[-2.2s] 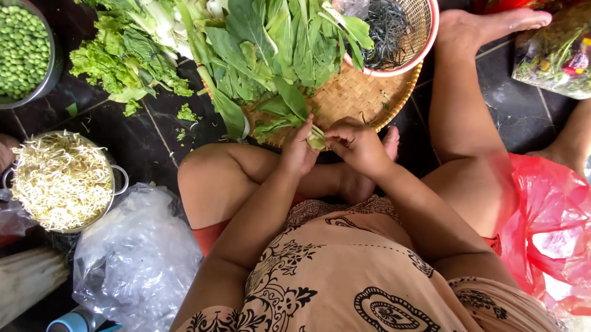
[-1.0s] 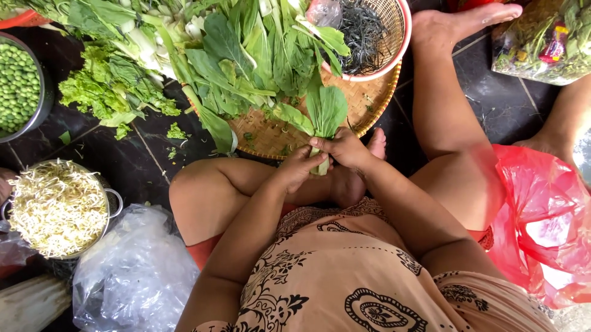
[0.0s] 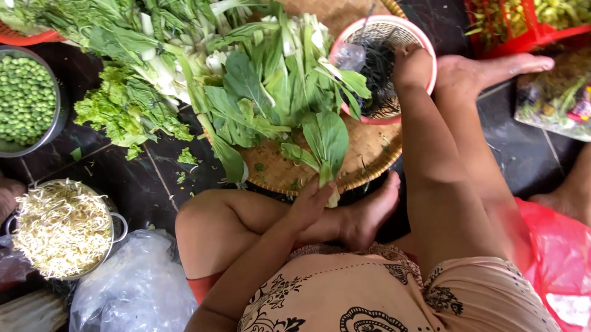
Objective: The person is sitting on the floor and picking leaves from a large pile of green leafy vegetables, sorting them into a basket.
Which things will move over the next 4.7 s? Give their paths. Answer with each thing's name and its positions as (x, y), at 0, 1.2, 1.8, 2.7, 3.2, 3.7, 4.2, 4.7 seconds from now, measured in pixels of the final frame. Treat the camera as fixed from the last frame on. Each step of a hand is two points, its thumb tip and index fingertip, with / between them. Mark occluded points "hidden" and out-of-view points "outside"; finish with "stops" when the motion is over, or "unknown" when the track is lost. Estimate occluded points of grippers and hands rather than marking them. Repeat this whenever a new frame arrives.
small bunch of bok choy leaves: (323, 152) (320, 161) (311, 162) (315, 169) (319, 166) stops
thin dark tie strip: hidden hidden hidden (320, 183) (321, 184) (319, 182) (323, 190) (327, 195)
left hand: (330, 187)/(336, 187) (329, 194)/(329, 191) (325, 194)/(314, 186) (331, 193)/(315, 176) (321, 193)/(320, 185) (321, 189)/(319, 186) (320, 200)/(321, 199) (324, 199)/(320, 201)
right hand: (400, 54)/(404, 52) (329, 194)/(328, 182) (321, 198)/(314, 193) (325, 185)/(321, 185) (322, 186)/(321, 185) (321, 186)/(321, 180) (322, 187)/(322, 183) (335, 201)/(333, 194)

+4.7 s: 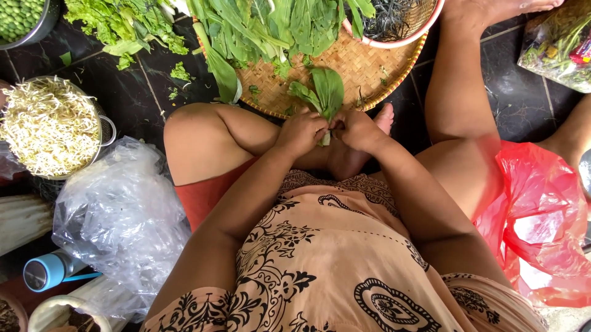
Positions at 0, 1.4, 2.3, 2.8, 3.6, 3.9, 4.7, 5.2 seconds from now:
small bunch of bok choy leaves: (324, 98) (329, 97) (325, 94) (322, 94) (332, 94) (322, 96) (320, 97) (312, 92)
thin dark tie strip: (329, 127) (322, 121) (321, 117) (320, 117) (325, 116) (322, 117) stops
left hand: (325, 131)/(320, 132) (322, 118)/(323, 120) (320, 121)/(320, 119) (319, 119)/(320, 116) (323, 118)/(323, 117) (323, 117)/(320, 111) (321, 118)/(323, 118) (318, 115)/(319, 114)
right hand: (336, 134)/(334, 128) (326, 131)/(323, 125) (324, 121)/(333, 122) (324, 124)/(323, 120) (336, 117)/(335, 116) (332, 119)/(332, 118) (327, 122)/(326, 117) (323, 126)/(325, 123)

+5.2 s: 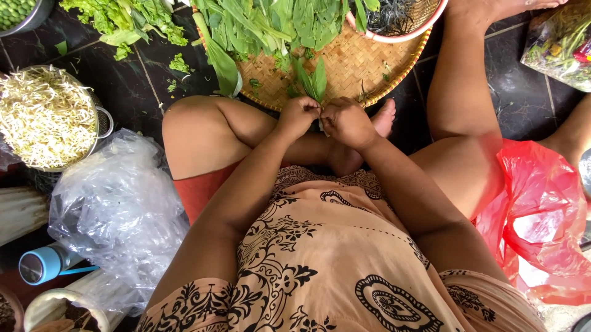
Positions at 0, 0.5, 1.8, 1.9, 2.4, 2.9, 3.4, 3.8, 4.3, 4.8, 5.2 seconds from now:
small bunch of bok choy leaves: (313, 87) (314, 87) (318, 89) (316, 90) (316, 88) (318, 77) outside hidden hidden hidden hidden
thin dark tie strip: (320, 113) (322, 115) (324, 115) (324, 114) (327, 112) (331, 98) hidden hidden hidden hidden hidden
left hand: (318, 110)/(319, 109) (318, 112)/(314, 100) (314, 113)/(309, 96) (315, 113)/(309, 96) (314, 113)/(312, 98) (297, 85)/(287, 73) (325, 88)/(314, 69) (325, 80)/(315, 66) (354, 139)/(354, 133) (353, 143)/(349, 136) (359, 142)/(353, 133)
right hand: (324, 121)/(325, 118) (324, 117)/(325, 113) (332, 113)/(333, 113) (333, 114)/(333, 113) (340, 113)/(338, 114) (334, 109)/(343, 91) outside outside (270, 40)/(287, 25) (274, 16)/(283, 36) (264, 27)/(274, 16)

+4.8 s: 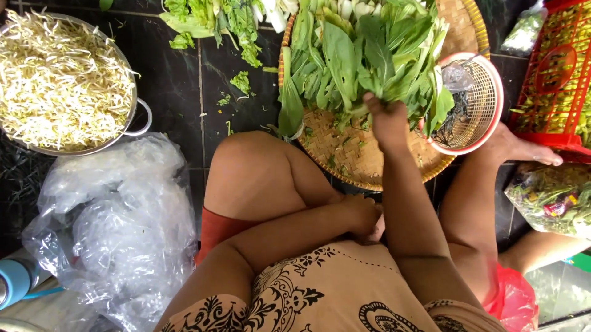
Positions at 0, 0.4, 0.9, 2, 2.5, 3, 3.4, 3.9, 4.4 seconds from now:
bunch of broad green leaves: (377, 53) (369, 55) (364, 54) (377, 111) (324, 99) (437, 129) (414, 173) (378, 181) (366, 172)
left hand: (378, 230)/(370, 216) (377, 226)/(370, 212) (376, 227)/(370, 215) (377, 234)/(368, 213) (378, 230)/(372, 211) (393, 211)/(388, 187) (412, 195)/(386, 182) (372, 193)/(366, 187) (359, 189)/(355, 184)
right hand: (367, 94)/(366, 115) (349, 96)/(361, 89) (352, 98)/(359, 93) (376, 123)/(375, 114) (368, 88)/(360, 83) (590, 184)/(577, 156) (402, 175)/(385, 178) (378, 201)/(380, 187) (395, 174)/(393, 169)

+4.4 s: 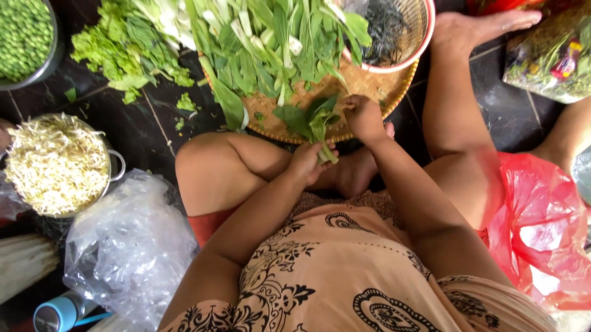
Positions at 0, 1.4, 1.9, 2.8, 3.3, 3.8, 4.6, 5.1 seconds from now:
bunch of broad green leaves: (315, 124) (319, 113) (320, 120) (313, 120) (315, 117) (318, 115) (329, 105) (330, 106)
left hand: (321, 143)/(323, 141) (317, 134)/(331, 134) (331, 142)/(334, 142) (328, 140)/(325, 141) (324, 138)/(325, 140) (325, 141)/(330, 144) (329, 133)/(332, 133) (332, 131)/(335, 135)
right hand: (344, 113)/(340, 109) (344, 137)/(346, 128) (331, 140)/(337, 134) (329, 158)/(332, 151) (330, 156)/(328, 149) (482, 6)/(484, 2) outside outside

